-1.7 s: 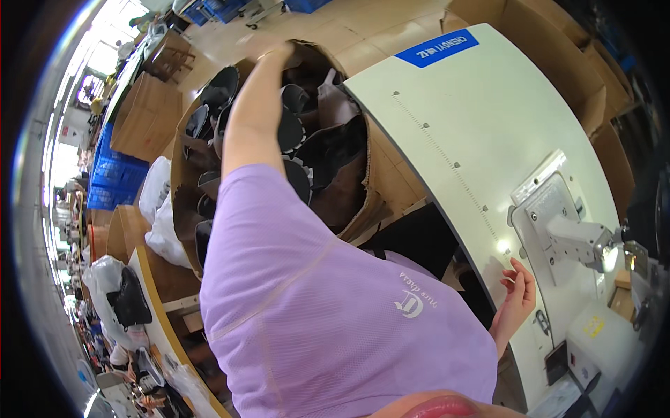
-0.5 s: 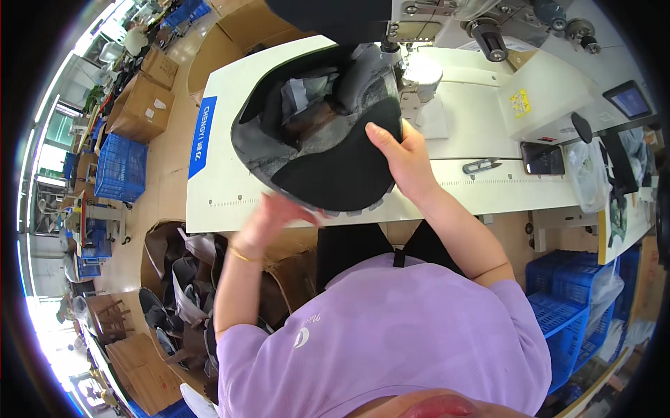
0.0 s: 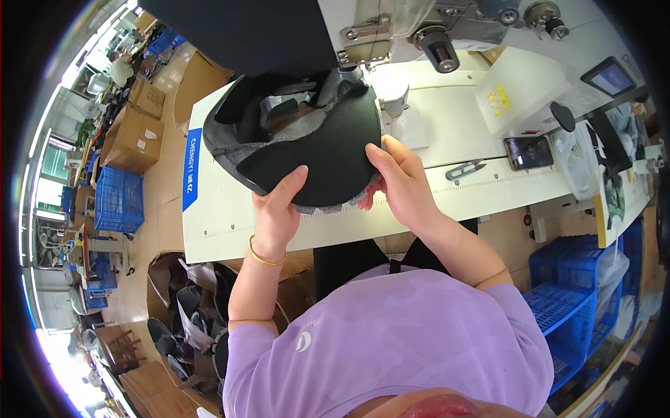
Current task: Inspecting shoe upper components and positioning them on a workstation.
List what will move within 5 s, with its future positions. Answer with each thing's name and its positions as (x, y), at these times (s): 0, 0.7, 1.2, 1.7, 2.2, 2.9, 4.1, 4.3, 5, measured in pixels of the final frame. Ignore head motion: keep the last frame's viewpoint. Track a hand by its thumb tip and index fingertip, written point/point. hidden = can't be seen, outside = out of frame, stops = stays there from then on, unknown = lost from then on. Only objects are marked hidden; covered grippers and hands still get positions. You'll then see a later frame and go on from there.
brown and black shoe upper with grey lining: (295, 141) (297, 135) (300, 126) (299, 118) (298, 111) (293, 126) (284, 144) (287, 144) (284, 136)
left hand: (301, 173)/(302, 158) (295, 165)/(294, 143) (296, 157)/(299, 129) (306, 138)/(306, 112) (318, 126)/(312, 103) (353, 119)/(362, 114) (190, 97)/(221, 86) (180, 108)/(207, 94) (175, 127)/(202, 107)
right hand: (373, 148)/(361, 160) (372, 151)/(358, 161) (371, 138)/(354, 146) (372, 121)/(353, 131) (381, 111)/(358, 114) (383, 112)/(363, 115) (364, 128)/(343, 132) (371, 141)/(349, 143) (383, 117)/(358, 117)

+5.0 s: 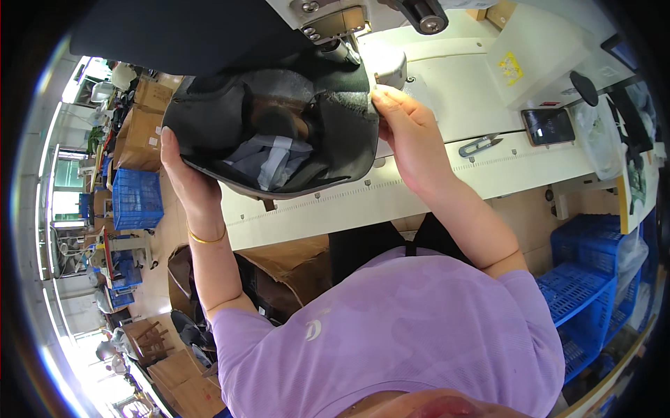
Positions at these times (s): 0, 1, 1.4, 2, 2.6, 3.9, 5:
brown and black shoe upper with grey lining: (272, 125) (288, 120) (262, 165) hidden hidden hidden hidden
brown and black shoe upper with grey lining: hidden hidden hidden (219, 298) (166, 269) (288, 122) (291, 119)
left hand: (162, 133)/(189, 106) (275, 161)/(227, 127) (287, 172)/(252, 174) (197, 295)/(190, 299) (132, 283)/(121, 271) (285, 143)/(283, 117) (278, 145)/(283, 119)
right hand: (378, 93)/(352, 96) (377, 92)/(369, 87) (394, 114)/(376, 108) (369, 164)/(358, 172) (290, 223)/(279, 202) (375, 110)/(358, 128) (367, 115)/(353, 137)

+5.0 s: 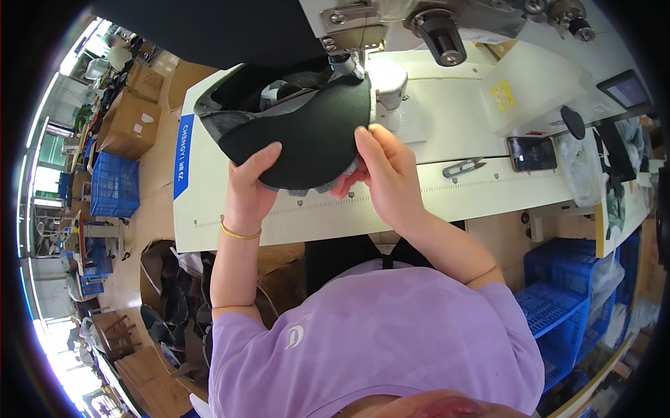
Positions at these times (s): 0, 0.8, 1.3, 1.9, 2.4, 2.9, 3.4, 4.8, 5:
brown and black shoe upper with grey lining: (287, 125) (287, 111) (283, 105) (275, 114) (284, 133) (278, 135) (276, 142) (292, 125) (291, 125)
left hand: (270, 150)/(278, 124) (287, 138)/(287, 109) (306, 125)/(301, 99) (327, 113)/(324, 96) (359, 194)/(360, 173) (227, 76)/(235, 70) (204, 83)/(212, 76) (207, 111)/(209, 96) (206, 109)/(210, 94)
right hand: (364, 130)/(346, 150) (367, 109)/(342, 121) (373, 101)/(351, 117) (365, 103)/(345, 109) (372, 111)/(353, 118) (346, 133)/(323, 136) (356, 128)/(334, 131) (378, 106)/(358, 121) (378, 106)/(355, 113)

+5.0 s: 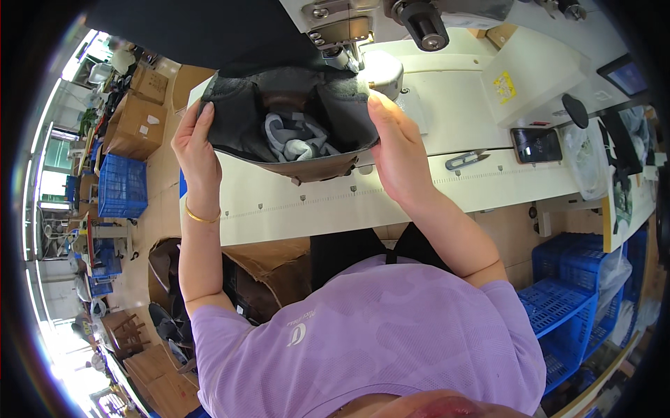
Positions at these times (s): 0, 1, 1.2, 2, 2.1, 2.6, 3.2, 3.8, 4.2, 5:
brown and black shoe upper with grey lining: (290, 120) (194, 102) (182, 100) hidden hidden hidden hidden hidden hidden hidden
brown and black shoe upper with pale grey insert: hidden hidden (202, 259) (203, 267) (198, 297) (202, 193) (263, 136) (280, 117) (281, 118) (288, 104)
left hand: (208, 108)/(211, 93) (160, 74)/(149, 79) (152, 200)/(144, 211) (196, 277)/(197, 279) (177, 295)/(177, 294) (164, 210)/(175, 190) (273, 177)/(278, 150) (277, 149)/(282, 127) (273, 151)/(282, 124) (287, 130)/(297, 110)
right hand: (374, 98)/(353, 107) (332, 167)/(316, 171) (339, 170)/(328, 179) (289, 213)/(284, 221) (284, 219)/(280, 226) (242, 183)/(242, 176) (347, 163)/(339, 161) (361, 150)/(355, 154) (358, 147)/(349, 150) (368, 112)/(355, 122)

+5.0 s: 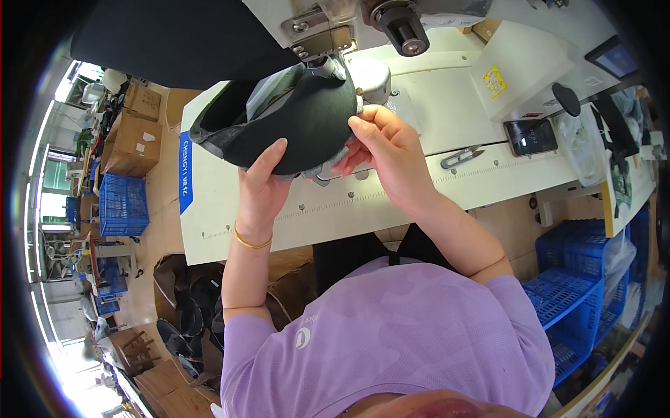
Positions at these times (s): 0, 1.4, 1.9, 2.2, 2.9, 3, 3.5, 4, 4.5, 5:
brown and black shoe upper with pale grey insert: (277, 117) (273, 128) (283, 138) (279, 138) (276, 149) (276, 146) (276, 140) (280, 137) (285, 134) (238, 177)
left hand: (279, 143)/(288, 122) (319, 110)/(328, 100) (171, 176)/(177, 152) (235, 97)/(244, 90) (205, 119)/(211, 115) (202, 126)/(206, 121) (197, 125)/(199, 115) (199, 129)/(202, 118) (213, 127)/(206, 113) (180, 166)/(184, 161)
right hand: (358, 119)/(346, 129) (355, 103)/(337, 109) (337, 129)/(323, 131) (329, 140)/(314, 142) (352, 132)/(334, 140) (358, 133)/(336, 134) (360, 109)/(341, 123) (366, 98)/(350, 115) (367, 118)/(358, 109) (349, 137)/(328, 125)

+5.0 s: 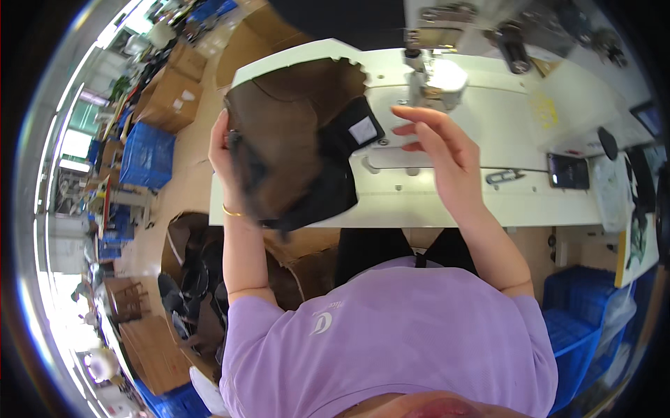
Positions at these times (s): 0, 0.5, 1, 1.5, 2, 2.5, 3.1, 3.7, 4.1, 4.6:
brown and black shoe upper with pale grey insert: (298, 141) (234, 124) (246, 67) hidden hidden hidden hidden hidden hidden hidden
brown and black shoe upper with notched grey edge: hidden hidden (170, 248) (170, 248) (166, 247) (163, 199) (348, 128) (351, 107) stops
left hand: (233, 119)/(239, 116) (198, 125)/(209, 120) (175, 160)/(172, 163) (190, 260)/(192, 267) (172, 261)/(174, 260) (141, 204)/(144, 188) (312, 162)/(340, 158) (341, 135)/(344, 109) stops
right hand: (423, 127)/(404, 112) (427, 175)/(417, 173) (394, 197)/(386, 200) (373, 200)/(368, 204) (364, 197)/(363, 204) (267, 191)/(263, 171) (400, 133)/(395, 132) (426, 130)/(413, 133) (420, 136)/(408, 139) (426, 125)/(409, 128)

